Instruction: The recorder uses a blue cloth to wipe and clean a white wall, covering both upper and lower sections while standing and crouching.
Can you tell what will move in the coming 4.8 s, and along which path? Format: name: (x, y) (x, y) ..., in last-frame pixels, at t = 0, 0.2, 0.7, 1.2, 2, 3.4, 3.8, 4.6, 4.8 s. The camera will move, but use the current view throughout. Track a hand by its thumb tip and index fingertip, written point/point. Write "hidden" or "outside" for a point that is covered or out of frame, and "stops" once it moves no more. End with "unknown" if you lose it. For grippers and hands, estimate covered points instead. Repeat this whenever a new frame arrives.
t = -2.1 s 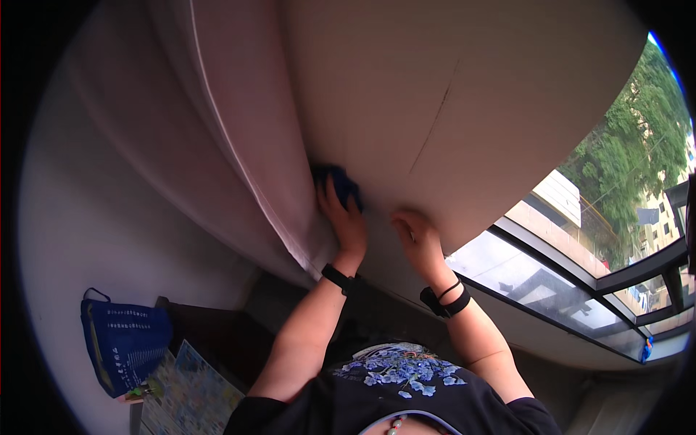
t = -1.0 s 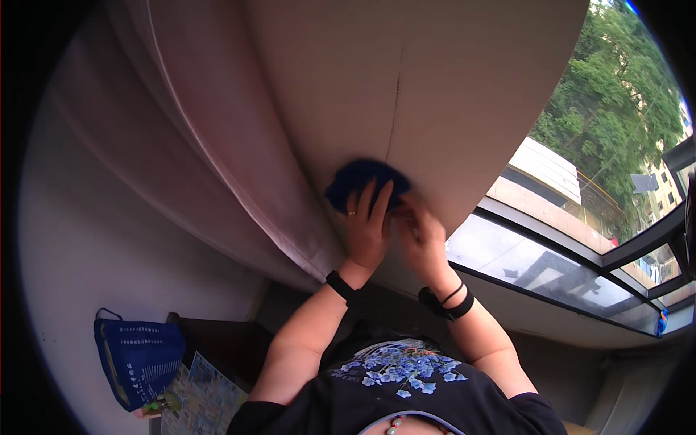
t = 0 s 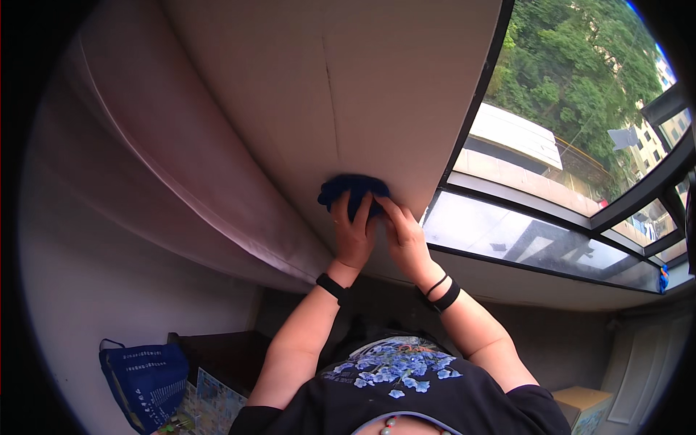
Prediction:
blue cleaning cloth: (355, 192) (366, 180) (382, 180) (390, 214) (391, 217) (341, 172) (335, 201) (294, 161) (299, 174)
left hand: (377, 216)/(373, 194) (383, 203)/(373, 174) (406, 199)/(407, 178) (397, 231)/(407, 210) (396, 234)/(401, 214) (372, 190)/(327, 175) (349, 203)/(322, 196) (314, 160)/(281, 151) (313, 179)/(288, 173)
right hand: (395, 222)/(386, 196) (403, 213)/(397, 182) (431, 202)/(422, 184) (428, 228)/(420, 215) (428, 230)/(417, 218) (390, 191)/(372, 172) (376, 214)/(355, 199) (373, 229)/(352, 198) (384, 245)/(370, 216)

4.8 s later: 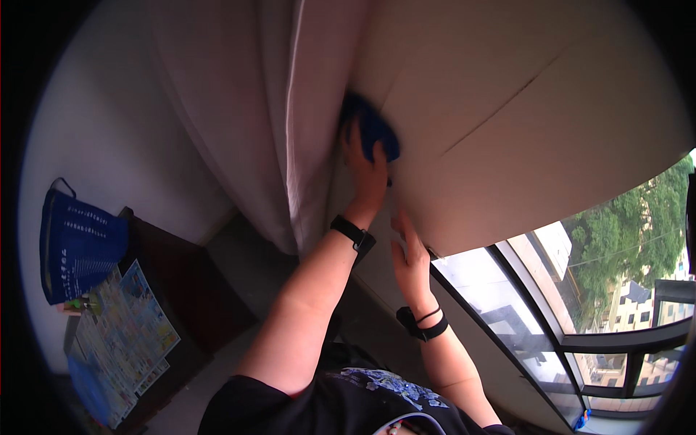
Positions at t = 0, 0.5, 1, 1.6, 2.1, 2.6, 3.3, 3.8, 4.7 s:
blue cleaning cloth: (368, 127) (350, 209) (362, 176) (343, 202) (336, 199) (352, 195) (359, 214) (390, 209) (405, 234)
left hand: (379, 142)/(357, 119) (346, 199)/(336, 193) (377, 184)/(355, 165) (350, 203)/(337, 194) (347, 203)/(333, 188) (370, 195)/(365, 183) (376, 227)/(380, 222) (410, 220)/(416, 218) (419, 249)/(430, 251)
right hand: (402, 246)/(410, 212) (377, 289)/(383, 267) (396, 284)/(400, 267) (397, 274)/(398, 262) (399, 279)/(400, 271) (396, 273)/(395, 267) (394, 271)/(391, 264) (393, 271)/(390, 265) (400, 280)/(399, 275)

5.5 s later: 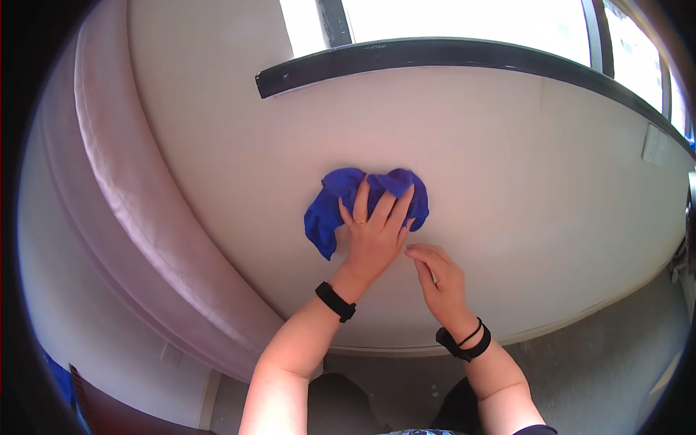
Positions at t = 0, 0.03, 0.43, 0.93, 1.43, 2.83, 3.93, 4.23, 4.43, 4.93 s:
blue cleaning cloth: (365, 203) (368, 200) (404, 133) (404, 196) (447, 131) (506, 195) (542, 208) (571, 164) (583, 150) (578, 195)
left hand: (411, 219)/(417, 190) (413, 217)/(419, 187) (462, 155)/(468, 118) (424, 226)/(430, 172) (425, 170)/(436, 136) (443, 237)/(447, 199) unknown
right hand: (423, 263)/(414, 254) (425, 262)/(416, 252) (472, 215)/(472, 186) (425, 232)/(450, 194) (427, 167)/(437, 135) (492, 212)/(511, 186) (534, 216)/(546, 191) (567, 170)/(580, 146) (581, 154)/(592, 132) (576, 199)/(590, 180)

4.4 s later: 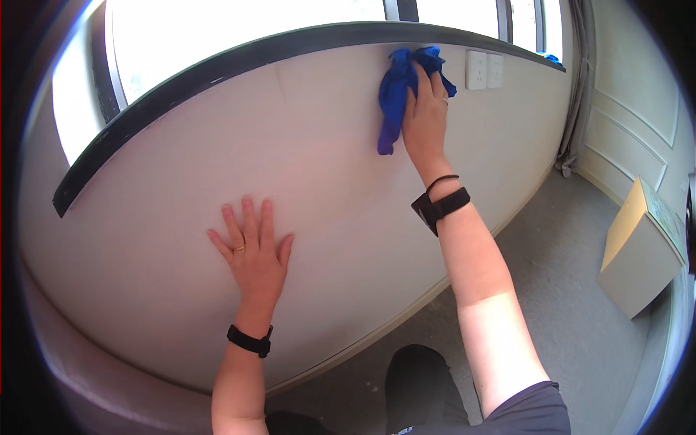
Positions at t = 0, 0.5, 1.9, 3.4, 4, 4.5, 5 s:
blue cleaning cloth: (412, 87) (424, 134) (443, 135) (462, 104) (477, 140) (472, 130) (454, 175)
right hand: (411, 92)/(418, 65) (423, 139)/(432, 114) (445, 139)/(456, 121) (464, 103)/(474, 92) (481, 139)/(489, 129) (480, 131)/(493, 115) (458, 178)/(464, 162)

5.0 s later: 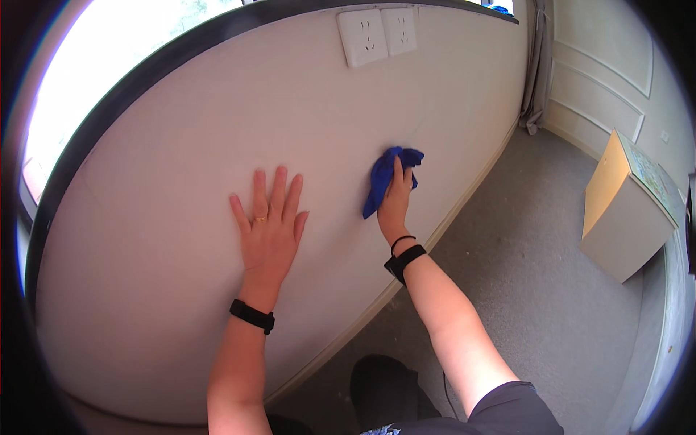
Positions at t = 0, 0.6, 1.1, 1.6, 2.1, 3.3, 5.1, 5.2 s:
blue cleaning cloth: (391, 174) (374, 120) (368, 171) (345, 135) (278, 220) (234, 261) (213, 291) (216, 294)
right hand: (396, 178)/(401, 156) (377, 127)/(381, 101) (367, 176)/(372, 150) (345, 146)/(343, 114) (274, 254)/(268, 225) (260, 262)/(253, 245) (237, 259)/(222, 254) (236, 263)/(223, 259)

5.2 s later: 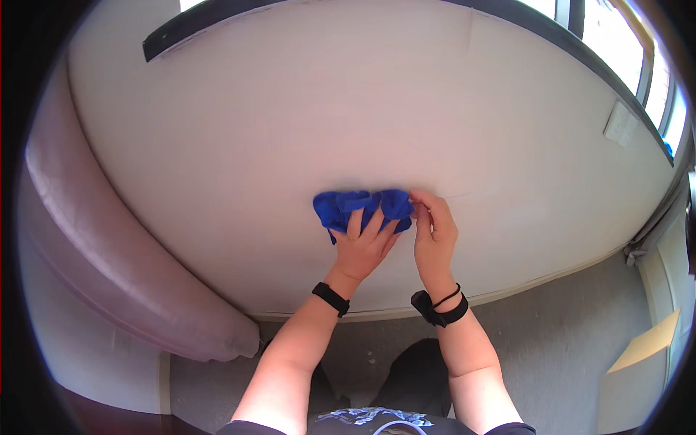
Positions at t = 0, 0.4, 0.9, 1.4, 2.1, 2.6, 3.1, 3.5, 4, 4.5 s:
blue cleaning cloth: (361, 212) (342, 186) (321, 172) (296, 197) (272, 205) (271, 213) (228, 160) (235, 216) (223, 208) (191, 177)
left hand: (394, 232)/(400, 215) (374, 203)/(386, 183) (362, 190)/(364, 171) (333, 207)/(336, 188) (305, 215)/(305, 196) (304, 224)/(302, 204) (259, 168)/(244, 142) (262, 222)/(248, 201) (249, 212)/(237, 190) (219, 183)/(204, 156)
right hand: (428, 204)/(420, 192) (419, 206)/(411, 194) (391, 207)/(382, 196) (363, 212)/(354, 201) (340, 206)/(329, 195) (340, 208)/(330, 197) (305, 217)/(293, 204) (309, 221)/(292, 205) (306, 222)/(291, 208) (273, 228)/(257, 215)

